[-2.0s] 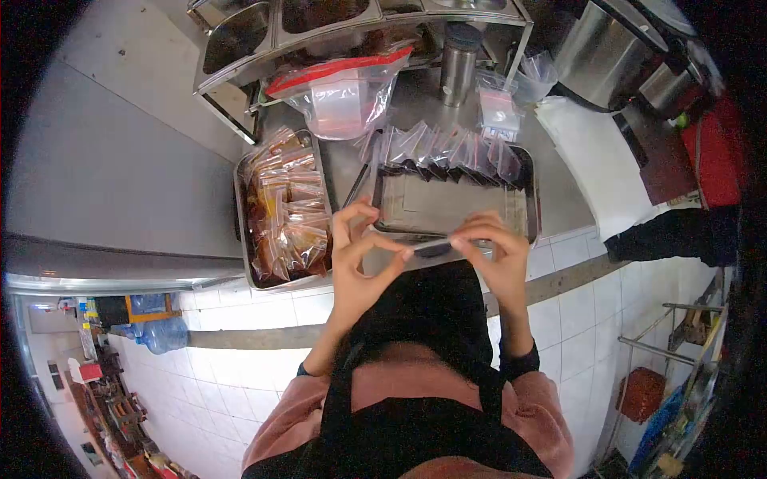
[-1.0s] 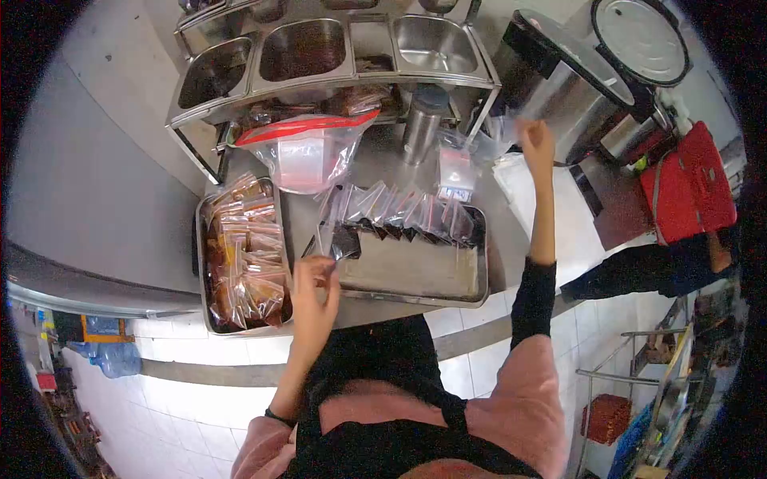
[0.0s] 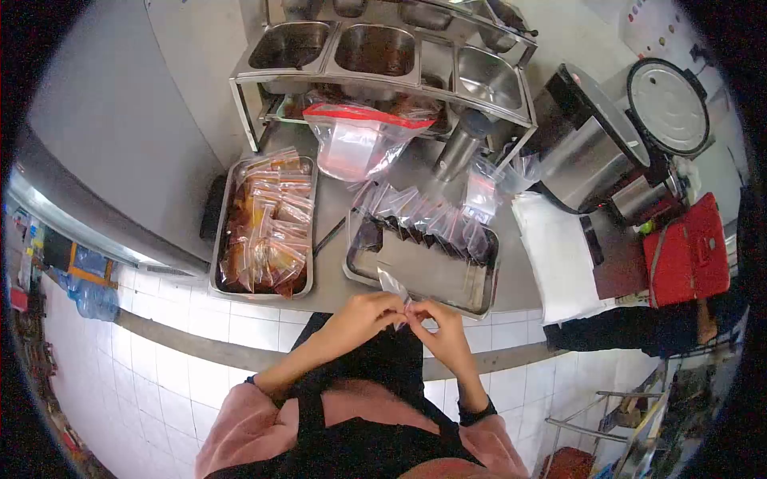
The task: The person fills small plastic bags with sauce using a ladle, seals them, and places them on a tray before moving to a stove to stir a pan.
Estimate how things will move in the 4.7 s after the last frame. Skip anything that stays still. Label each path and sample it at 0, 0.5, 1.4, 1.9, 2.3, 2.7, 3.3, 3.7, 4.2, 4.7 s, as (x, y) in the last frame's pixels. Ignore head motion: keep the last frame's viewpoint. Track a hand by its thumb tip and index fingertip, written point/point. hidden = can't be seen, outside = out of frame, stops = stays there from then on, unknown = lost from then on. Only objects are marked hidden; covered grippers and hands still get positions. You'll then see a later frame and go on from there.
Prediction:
small empty clear zip bag: (394, 290) (406, 301) (490, 386) (488, 398) (519, 372) (574, 333) (610, 477) outside hidden hidden
left hand: (404, 320)/(398, 311) (408, 330)/(410, 316) (466, 381)/(469, 378) (472, 403)/(473, 400) (506, 374)/(510, 371) (560, 329)/(562, 329) outside/(606, 474) outside unknown
right hand: (410, 320)/(413, 309) (414, 331)/(416, 324) (466, 406)/(473, 400) (467, 415)/(471, 412) (508, 391)/(514, 386) (573, 353)/(576, 348) outside outside unknown

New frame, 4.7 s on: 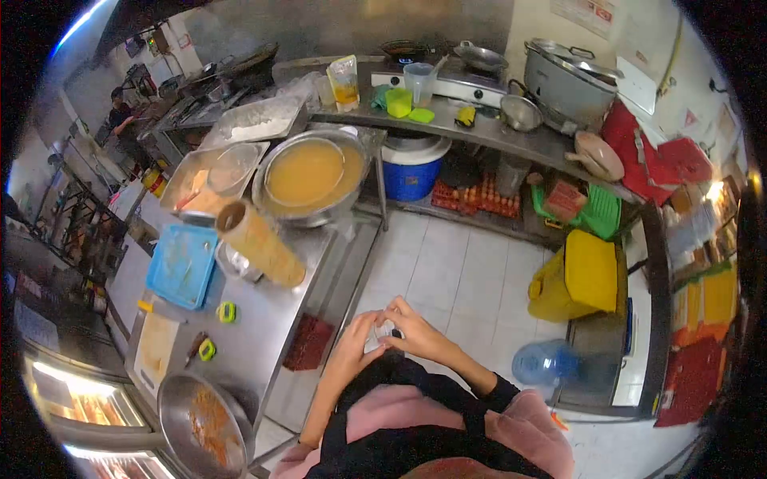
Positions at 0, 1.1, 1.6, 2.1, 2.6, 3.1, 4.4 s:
small empty clear zip bag: (383, 332) (384, 84) (374, 71) (371, 76) stops
left hand: (387, 345)/(379, 313) (394, 86)/(377, 80) (382, 74)/(369, 67) (379, 79)/(368, 73) stops
right hand: (384, 338)/(379, 321) (424, 56)/(428, 47) (430, 44)/(438, 44) (430, 43)/(434, 42) (420, 44)/(427, 44) (426, 41)/(432, 41) (428, 41)/(434, 41)

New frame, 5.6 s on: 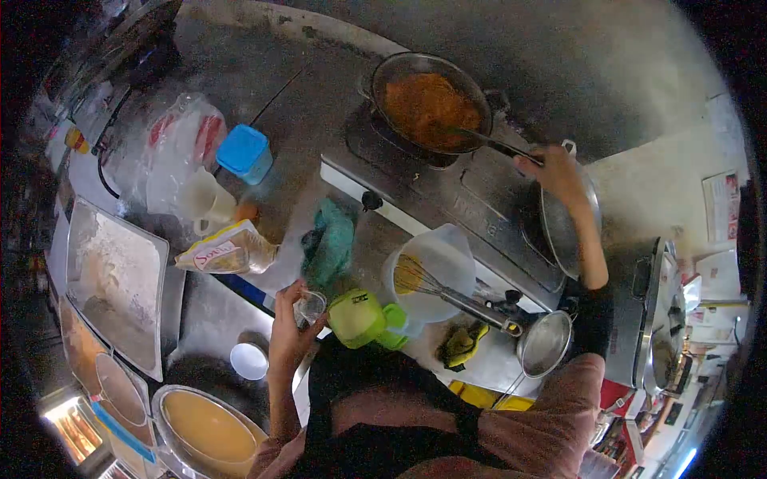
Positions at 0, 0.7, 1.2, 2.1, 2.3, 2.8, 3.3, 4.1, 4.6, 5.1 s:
small empty clear zip bag: (309, 308) (308, 313) (300, 314) (296, 330) (297, 330) (326, 259) (363, 247) (368, 240) stops
metal tongs: (494, 144) (484, 123) (471, 123) (488, 138) (471, 119) (464, 127) (471, 132) (493, 152) (478, 128) (480, 122)
left hand: (326, 319)/(300, 282) (325, 323)/(297, 286) (319, 326)/(289, 289) (314, 338)/(284, 305) (316, 339)/(285, 305) (329, 265)/(323, 240) (369, 211)/(378, 215) (367, 205)/(377, 211) (367, 204)/(375, 210) (366, 203)/(370, 210)
right hand: (517, 162)/(534, 162) (497, 139)/(508, 136) (492, 138)/(505, 133) (513, 149)/(529, 147) (493, 137)/(506, 133) (492, 148)/(505, 138) (491, 147)/(508, 138) (517, 172)/(527, 162) (494, 149)/(504, 143) (514, 155)/(525, 145)

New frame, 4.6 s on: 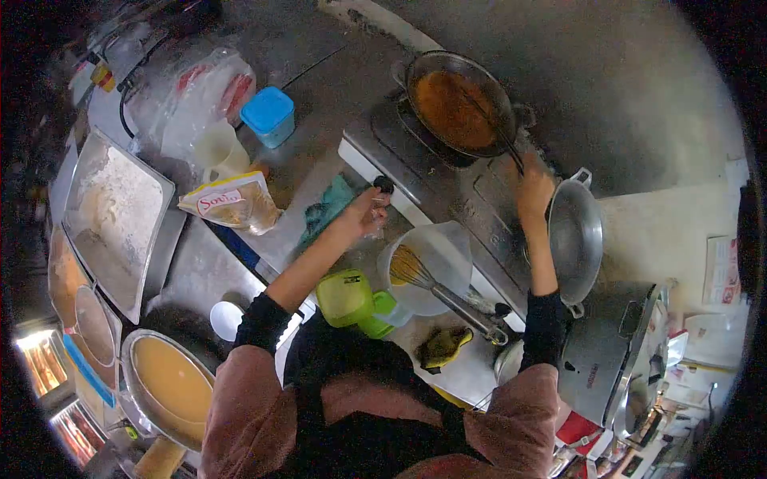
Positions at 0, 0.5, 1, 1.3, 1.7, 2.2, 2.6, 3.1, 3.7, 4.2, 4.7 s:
metal tongs: (501, 135) (505, 130) (502, 148) (510, 150) (506, 149) (505, 153) (505, 147) (498, 145) (501, 153) (514, 146) (503, 151)
right hand: (513, 159)/(523, 155) (531, 168)/(543, 161) (517, 168)/(528, 167) (520, 168)/(530, 168) (520, 168)/(527, 170) (524, 171)/(532, 180) (527, 168)/(533, 175) (521, 163)/(524, 170) (526, 172)/(530, 180) (529, 163)/(534, 171) (525, 167)/(529, 172)

